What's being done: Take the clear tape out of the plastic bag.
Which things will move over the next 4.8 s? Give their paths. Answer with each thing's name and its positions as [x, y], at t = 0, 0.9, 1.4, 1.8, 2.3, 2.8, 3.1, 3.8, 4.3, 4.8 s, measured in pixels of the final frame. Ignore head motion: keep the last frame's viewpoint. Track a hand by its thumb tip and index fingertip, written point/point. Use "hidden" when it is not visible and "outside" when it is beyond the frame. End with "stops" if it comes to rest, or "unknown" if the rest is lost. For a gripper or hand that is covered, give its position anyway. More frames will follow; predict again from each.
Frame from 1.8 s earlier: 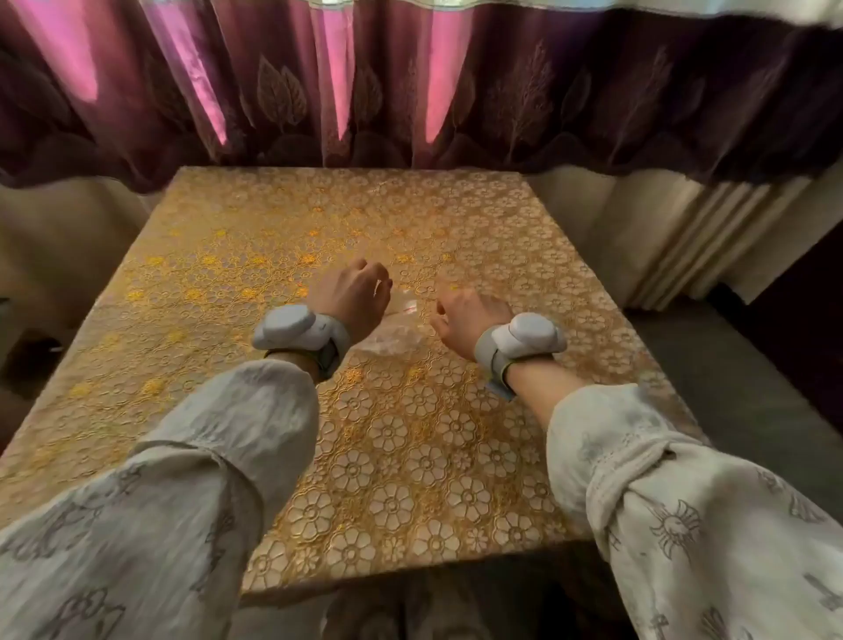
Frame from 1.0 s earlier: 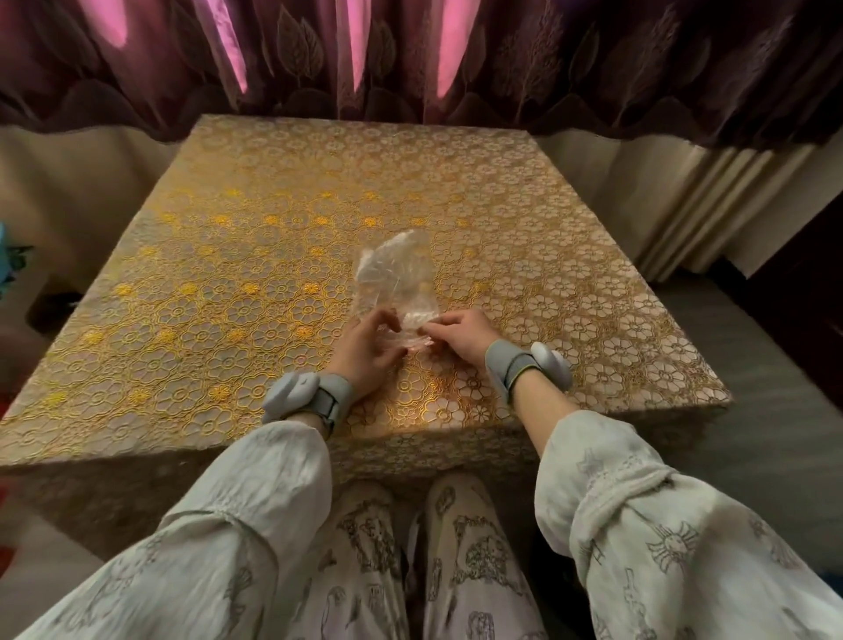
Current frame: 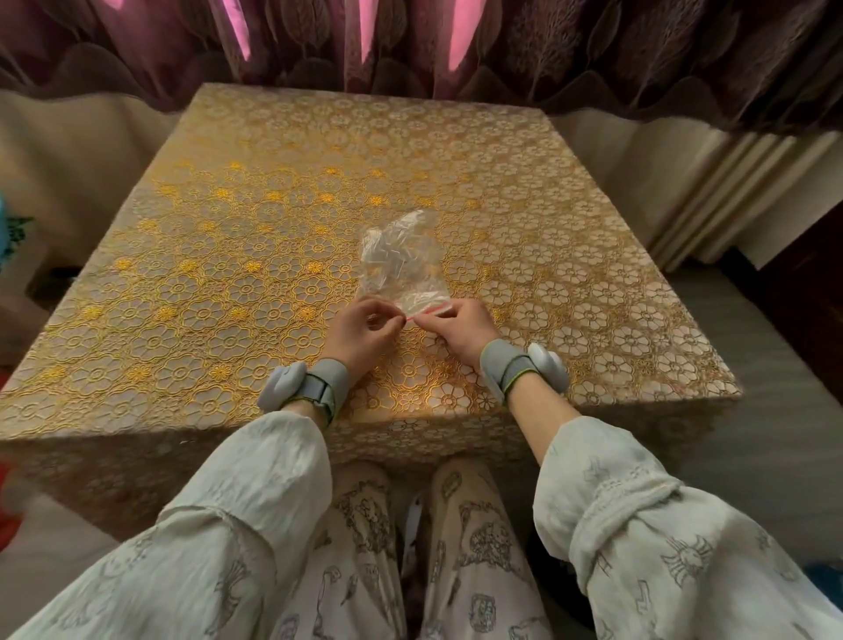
clear plastic zip bag: [402, 264] [404, 262] [403, 263] [403, 263] [407, 263] [414, 274] [431, 278] [400, 264] [411, 261] [423, 268]
left hand: [399, 316]/[400, 314] [416, 312]/[414, 304] [410, 306]/[408, 309] [412, 306]/[415, 309] [413, 291]/[413, 281] [404, 256]/[398, 225] [417, 255]/[424, 227] [398, 289]/[389, 244] [400, 279]/[393, 248] [408, 271]/[413, 244]
right hand: [412, 316]/[418, 315] [417, 309]/[417, 313] [419, 311]/[414, 314] [415, 311]/[412, 316] [417, 316]/[418, 321] [454, 303]/[458, 320] [470, 275]/[484, 303] [412, 268]/[410, 281] [429, 268]/[430, 277] [488, 273]/[482, 278]

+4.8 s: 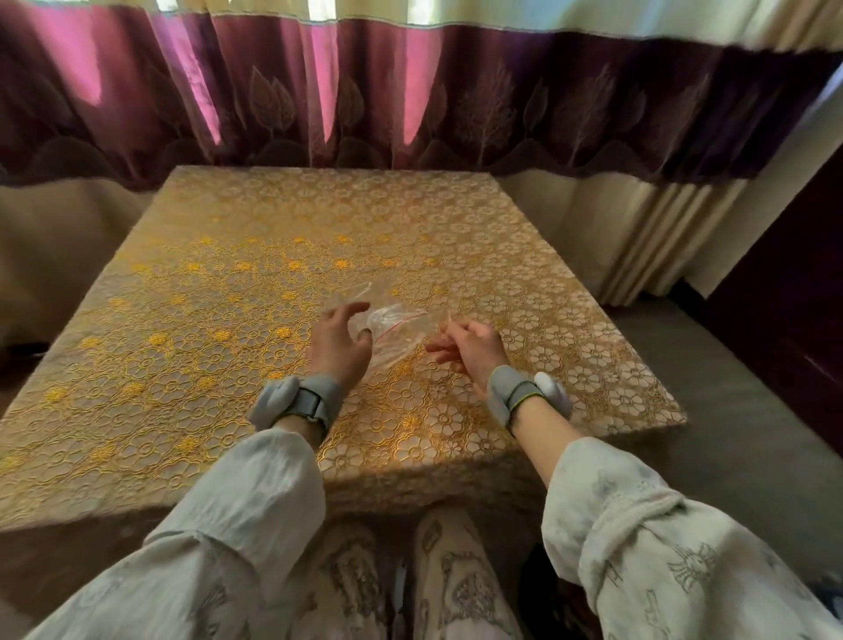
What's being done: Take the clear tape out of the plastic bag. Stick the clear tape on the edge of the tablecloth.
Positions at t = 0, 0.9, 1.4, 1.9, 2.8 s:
clear tape-like tablecloth clip: [449, 323] [509, 414] [554, 461] [564, 461] [574, 460]
left hand: [370, 330]/[374, 305] [491, 407]/[494, 401] [543, 437]/[548, 425] [580, 459]/[560, 475] [586, 468]/[584, 465]
right hand: [444, 327]/[439, 332] [519, 405]/[512, 426] [538, 466]/[536, 466] [564, 465]/[555, 448] [563, 461]/[562, 440]

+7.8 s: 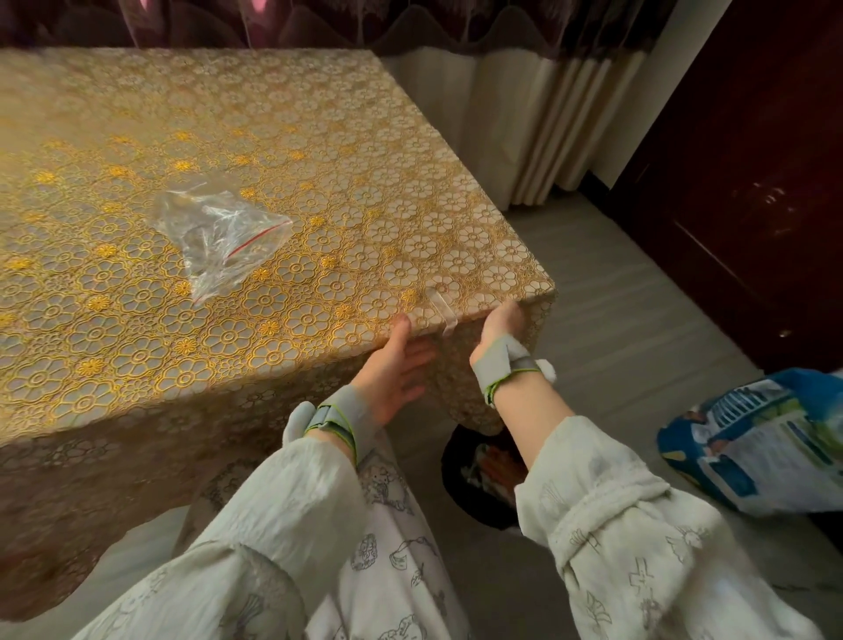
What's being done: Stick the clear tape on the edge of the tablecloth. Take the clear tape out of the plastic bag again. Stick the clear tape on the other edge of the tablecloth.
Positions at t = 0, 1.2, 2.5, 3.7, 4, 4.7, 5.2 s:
clear plastic zip bag: [217, 239] [219, 218] [230, 232] stops
clear tape-like tablecloth clip: hidden hidden [291, 258] [145, 326] [67, 394] outside outside
left hand: [412, 315]/[436, 340] [211, 256]/[204, 223] [188, 264]/[181, 226] [136, 328]/[133, 341] [66, 395]/[70, 392] outside outside
right hand: [510, 305]/[495, 313] [238, 238]/[238, 249] [278, 243]/[294, 266] [122, 313]/[125, 304] [31, 375]/[45, 377] outside outside

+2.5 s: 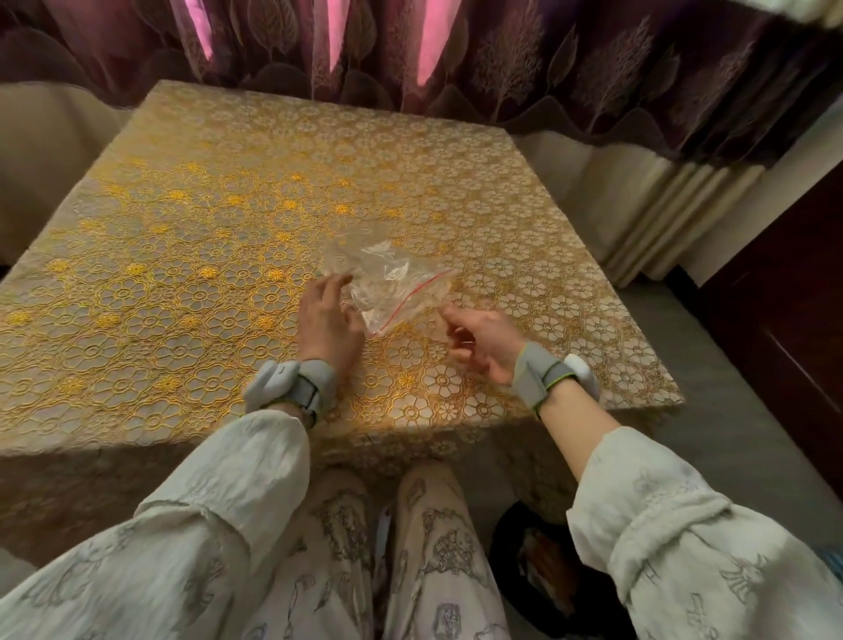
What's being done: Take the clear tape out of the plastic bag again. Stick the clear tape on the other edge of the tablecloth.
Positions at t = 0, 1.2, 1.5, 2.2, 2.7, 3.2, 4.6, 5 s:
clear tape-like tablecloth clip: [444, 321] [319, 360] [249, 409] [147, 487] [151, 474] [158, 449] [158, 446] [158, 435]
left hand: [348, 304]/[348, 269] [314, 361]/[308, 372] [249, 410]/[254, 408] [137, 465]/[158, 443] [156, 451]/[165, 435] [162, 454]/[175, 439] [133, 415]/[183, 421] [130, 411]/[185, 417]
right hand: [437, 305]/[449, 330] [312, 347]/[312, 339] [234, 388]/[246, 393] [117, 461]/[138, 484] [118, 441]/[143, 463] [144, 430]/[155, 413] [136, 490]/[162, 414] [139, 472]/[163, 398]

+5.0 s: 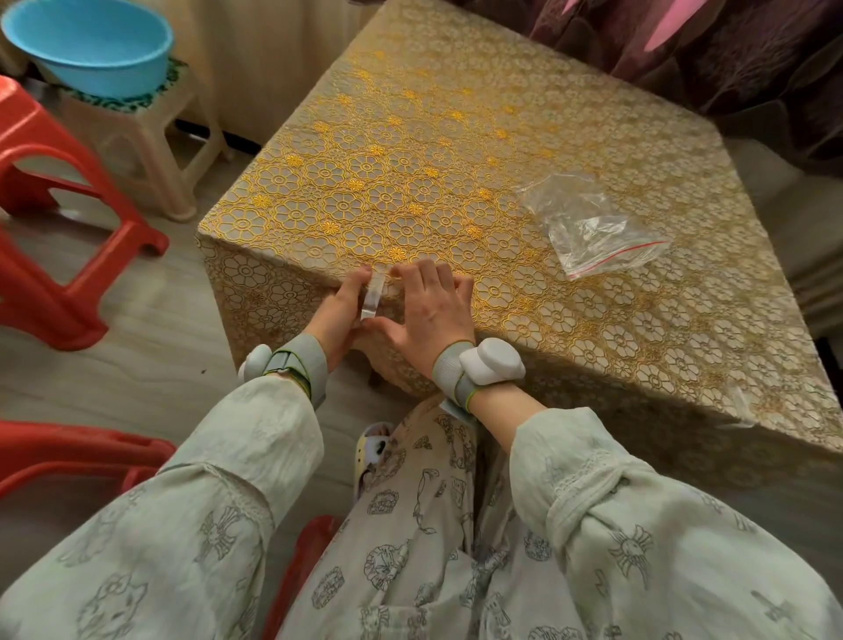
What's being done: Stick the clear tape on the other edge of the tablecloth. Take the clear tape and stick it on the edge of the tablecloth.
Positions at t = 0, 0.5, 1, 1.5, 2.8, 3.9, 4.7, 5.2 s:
clear plastic zip bag: [589, 230] [589, 230] [589, 230] [589, 230] [584, 199] [612, 196] hidden hidden
clear tape-like tablecloth clip: [373, 294] [375, 281] [377, 276] [377, 276] hidden hidden hidden hidden
clear tape-like tablecloth clip: hidden hidden hidden hidden hidden [813, 245] [791, 229] [784, 232]
left hand: [371, 264]/[385, 290] [372, 270]/[391, 286] [367, 262]/[340, 287] [502, 251]/[507, 243] [553, 195]/[548, 178] [812, 243]/[793, 243] [779, 228]/[776, 225] [774, 230]/[766, 226]
right hand: [366, 315]/[392, 264] [371, 301]/[394, 245] [386, 301]/[394, 254] [593, 258]/[577, 261] [609, 197]/[606, 197] [807, 245]/[802, 247] [774, 233]/[777, 235] [763, 239]/[772, 240]

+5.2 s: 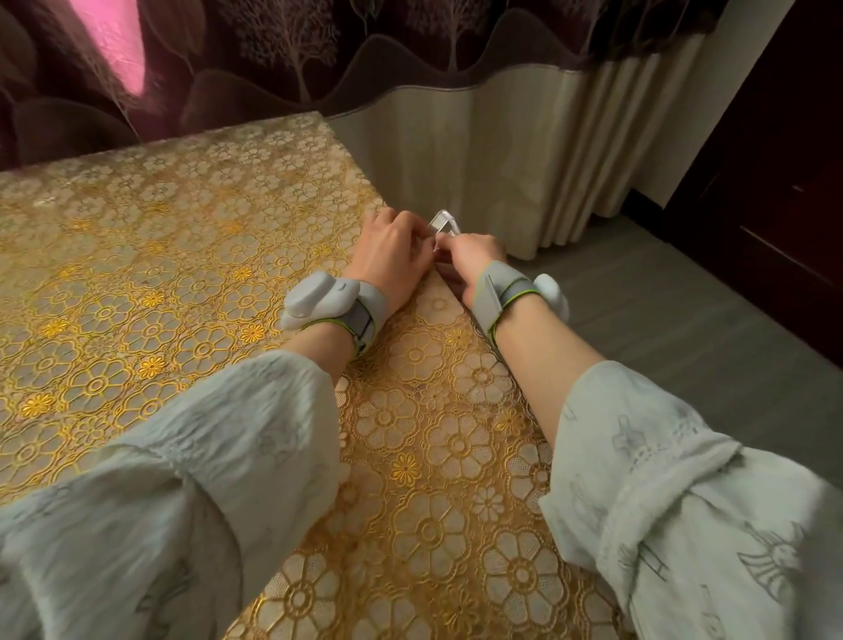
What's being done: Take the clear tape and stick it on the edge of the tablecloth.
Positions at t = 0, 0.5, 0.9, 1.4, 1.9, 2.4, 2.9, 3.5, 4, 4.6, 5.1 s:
clear tape-like tablecloth clip: [444, 226] [432, 214] [430, 215] [422, 204] [421, 219] [412, 224] [410, 230] [399, 233] [392, 234] stops
left hand: [427, 236]/[422, 231] [417, 222]/[410, 216] [417, 223]/[409, 219] [411, 210]/[400, 206] [400, 217]/[397, 217] [396, 228]/[395, 201] [380, 249]/[408, 235] [375, 247]/[405, 238] [370, 250]/[402, 236] [211, 329]/[253, 321] outside
right hand: [435, 246]/[436, 250] [422, 227]/[427, 235] [413, 236]/[418, 247] [405, 223]/[412, 234] [408, 244]/[413, 249] [418, 235]/[420, 236] [424, 237]/[410, 234] [404, 234]/[404, 247] [404, 243]/[395, 240] [307, 278]/[305, 272] outside

